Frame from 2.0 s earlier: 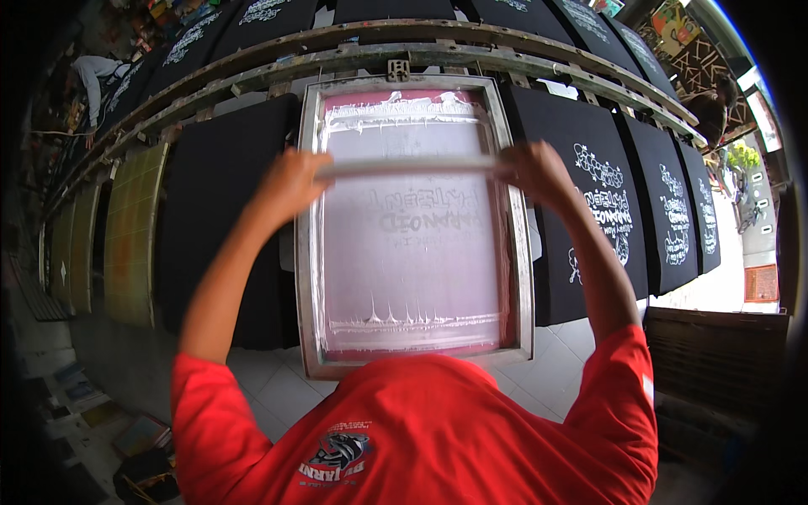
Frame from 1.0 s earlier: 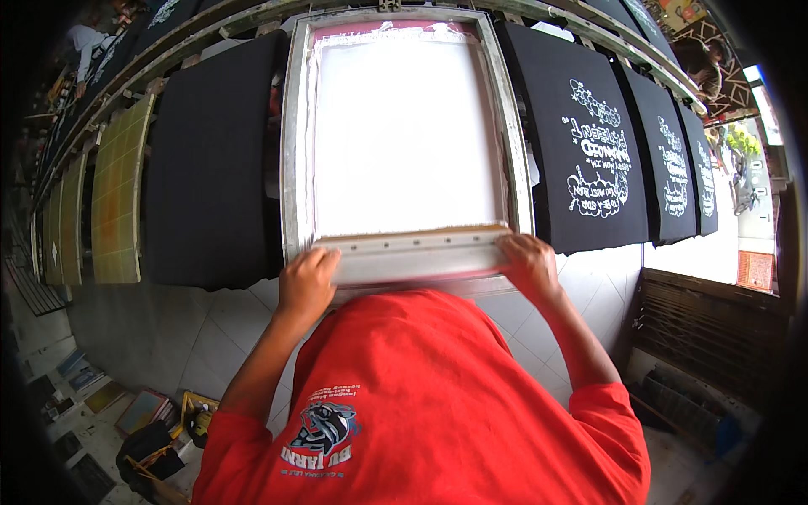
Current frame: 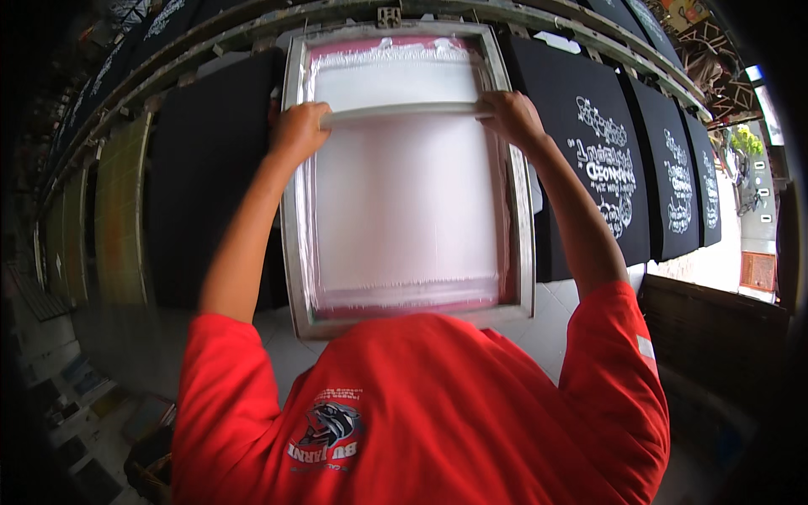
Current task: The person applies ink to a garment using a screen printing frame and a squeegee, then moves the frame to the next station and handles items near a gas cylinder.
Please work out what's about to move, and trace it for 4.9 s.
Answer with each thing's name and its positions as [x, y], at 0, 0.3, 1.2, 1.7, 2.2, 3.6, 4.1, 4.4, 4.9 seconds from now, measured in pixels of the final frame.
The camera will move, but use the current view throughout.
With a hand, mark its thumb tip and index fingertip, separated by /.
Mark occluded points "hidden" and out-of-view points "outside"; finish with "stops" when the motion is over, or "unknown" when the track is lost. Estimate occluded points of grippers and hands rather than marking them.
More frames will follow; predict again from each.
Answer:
metal-handled squeegee: [404, 112] [416, 281] [411, 295] [407, 163] [403, 54] [416, 302] [410, 176] [406, 90] [401, 67]
left hand: [326, 131]/[326, 117] [329, 301]/[337, 278] [323, 309]/[332, 293] [316, 173]/[329, 150] [325, 72]/[325, 59] [331, 322]/[340, 303] [318, 184]/[331, 163] [325, 105]/[330, 87] [318, 86]/[315, 70]
right hand: [484, 121]/[484, 108] [502, 279]/[501, 267] [499, 298]/[496, 283] [493, 165]/[485, 146] [484, 70]/[482, 53] [506, 301]/[502, 289] [497, 178]/[493, 156] [480, 97]/[479, 81] [495, 78]/[500, 64]

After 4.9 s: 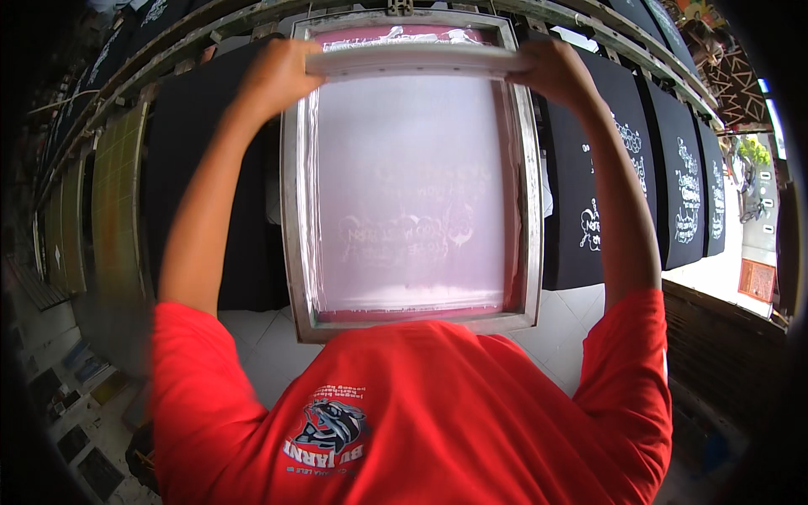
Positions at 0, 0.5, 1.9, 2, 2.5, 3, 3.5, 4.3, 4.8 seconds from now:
metal-handled squeegee: [414, 61] [426, 288] [229, 314] stops
aluminium screen printing frame: [412, 174] [412, 174] [418, 158] [422, 157] [363, 173] [225, 193] [223, 189] [238, 173] [241, 171]
left hand: [323, 80]/[320, 61] [335, 325]/[343, 308] [288, 268]/[297, 273] [288, 266]/[294, 269] [230, 302]/[240, 297] [150, 296]/[159, 297] [146, 287]/[159, 290] [156, 270]/[168, 276] [157, 270]/[170, 269]
right hand: [515, 79]/[520, 64] [516, 308]/[515, 296] [552, 268]/[533, 272] [551, 268]/[537, 272] [517, 295]/[505, 294] [316, 305]/[323, 306] [303, 306]/[316, 300] [320, 284]/[331, 283] [316, 282]/[329, 278]

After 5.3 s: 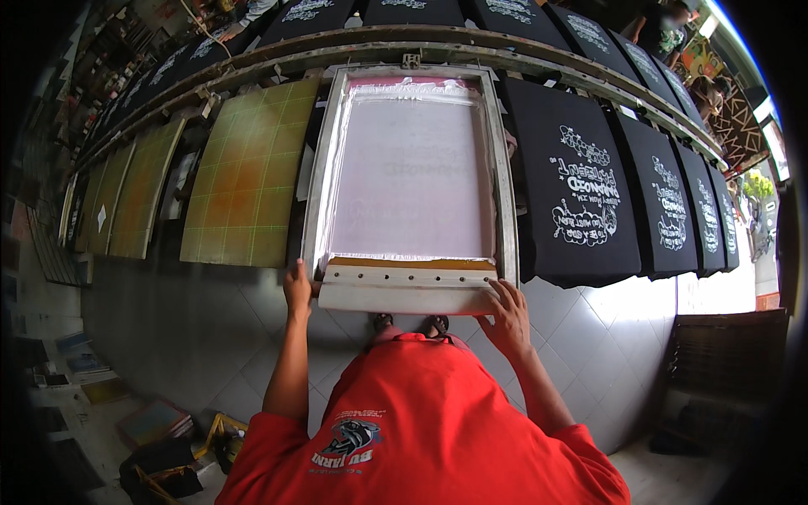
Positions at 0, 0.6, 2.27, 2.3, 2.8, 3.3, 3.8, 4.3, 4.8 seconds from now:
metal-handled squeegee: [409, 288] [411, 268] [407, 83] [411, 85] [388, 158] [392, 149] [423, 97] [442, 161] [418, 191]
left hand: [299, 258]/[310, 268] [302, 259]/[313, 275] [355, 93]/[356, 80] [356, 93]/[358, 81] [346, 201]/[337, 192] [346, 189]/[335, 177] [365, 97]/[367, 88] [385, 125]/[396, 119] [341, 184]/[353, 169]
right hand: [482, 314]/[486, 291] [492, 282]/[494, 262] [460, 84]/[457, 73] [462, 83]/[458, 71] [429, 114]/[419, 109] [442, 109]/[431, 101] [476, 100]/[471, 89] [487, 204]/[494, 196] [489, 203]/[486, 187]

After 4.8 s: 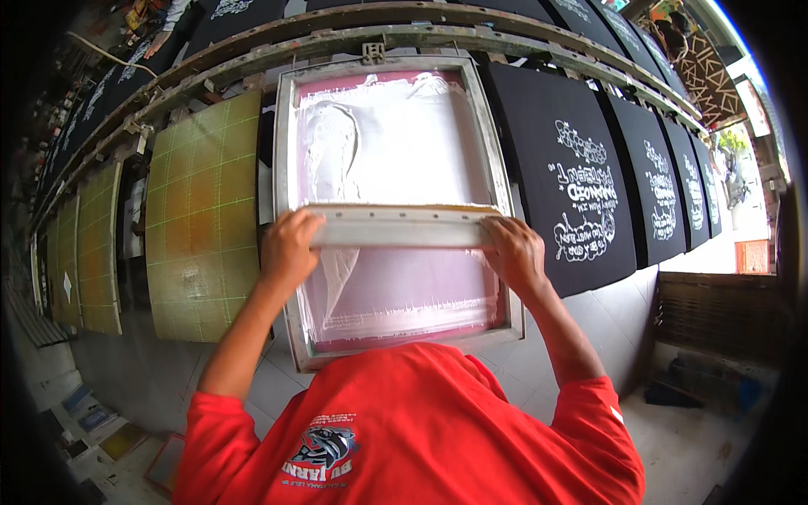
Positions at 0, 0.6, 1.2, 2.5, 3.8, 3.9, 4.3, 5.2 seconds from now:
metal-handled squeegee: [401, 227] [399, 250] [404, 299] [387, 73] [405, 310] [405, 291] [408, 344] [387, 156]
left hand: [310, 241]/[321, 220] [314, 275]/[322, 251] [320, 326]/[328, 303] [316, 88]/[320, 78] [327, 330]/[326, 316] [325, 313]/[326, 300] [319, 360]/[327, 342] [311, 179]/[319, 157]
right hand: [490, 242]/[487, 225] [488, 255]/[482, 236] [487, 302]/[480, 285] [454, 75]/[450, 65] [487, 296]/[490, 288] [486, 280]/[488, 271] [496, 336]/[493, 327] [466, 161]/[459, 144]

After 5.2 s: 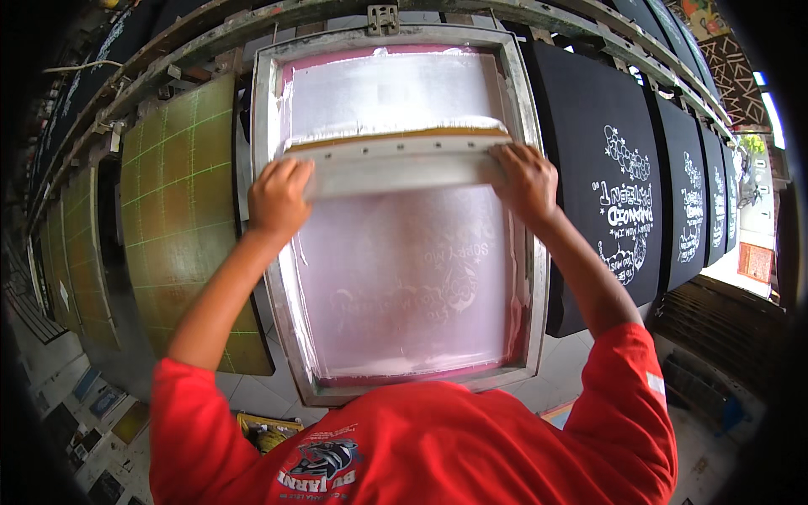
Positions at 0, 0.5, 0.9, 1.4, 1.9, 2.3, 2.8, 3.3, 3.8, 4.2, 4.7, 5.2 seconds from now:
metal-handled squeegee: [400, 163] [400, 90] [421, 378] [420, 349] [418, 343] [407, 179] [400, 46] [404, 108] [415, 375] [415, 328] [418, 389] [417, 318]
left hand: [302, 190]/[310, 164] [286, 122]/[287, 102] [324, 387]/[329, 373] [325, 365]/[332, 349] [322, 355]/[333, 342] [303, 204]/[311, 178] [303, 73]/[301, 55] [306, 130]/[305, 110] [334, 387]/[335, 374] [323, 345]/[321, 333] [325, 398]/[334, 385] [321, 335]/[329, 319]
right hand: [500, 173]/[495, 151] [507, 113]/[512, 91] [520, 364]/[518, 358] [509, 346]/[510, 340] [510, 336]/[507, 329] [506, 187]/[503, 165] [496, 63]/[500, 39] [496, 119]/[502, 97] [503, 360]/[503, 353] [507, 318]/[511, 314] [508, 377]/[505, 372] [511, 315]/[506, 303]

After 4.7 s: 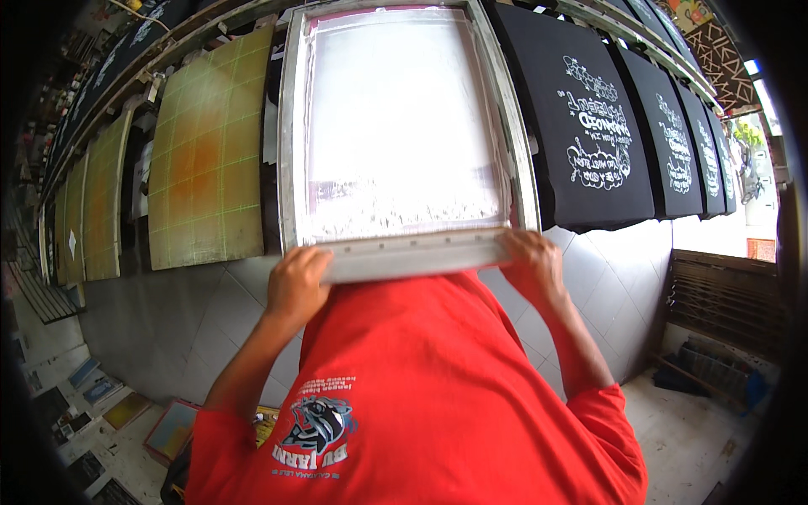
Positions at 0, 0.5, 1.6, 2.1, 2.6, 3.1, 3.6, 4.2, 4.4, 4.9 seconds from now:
metal-handled squeegee: [414, 255] [410, 180] [393, 39] [412, 257] [414, 208] [410, 194] [399, 47] [394, 11] [401, 41] [417, 242]
left hand: [316, 276]/[327, 255] [321, 205]/[329, 184] [316, 60]/[317, 49] [319, 276]/[327, 257] [320, 233]/[327, 211] [319, 218]/[330, 200] [327, 64]/[332, 48] [322, 25]/[321, 15] [319, 61]/[322, 46] [329, 264]/[334, 243]
right hand: [509, 250]/[504, 238] [500, 184]/[492, 169] [474, 49]/[478, 39] [508, 252]/[502, 241] [508, 215]/[503, 202] [501, 200]/[496, 182] [470, 57]/[467, 40] [468, 21]/[473, 10] [488, 53]/[490, 41] [510, 242]/[507, 227]

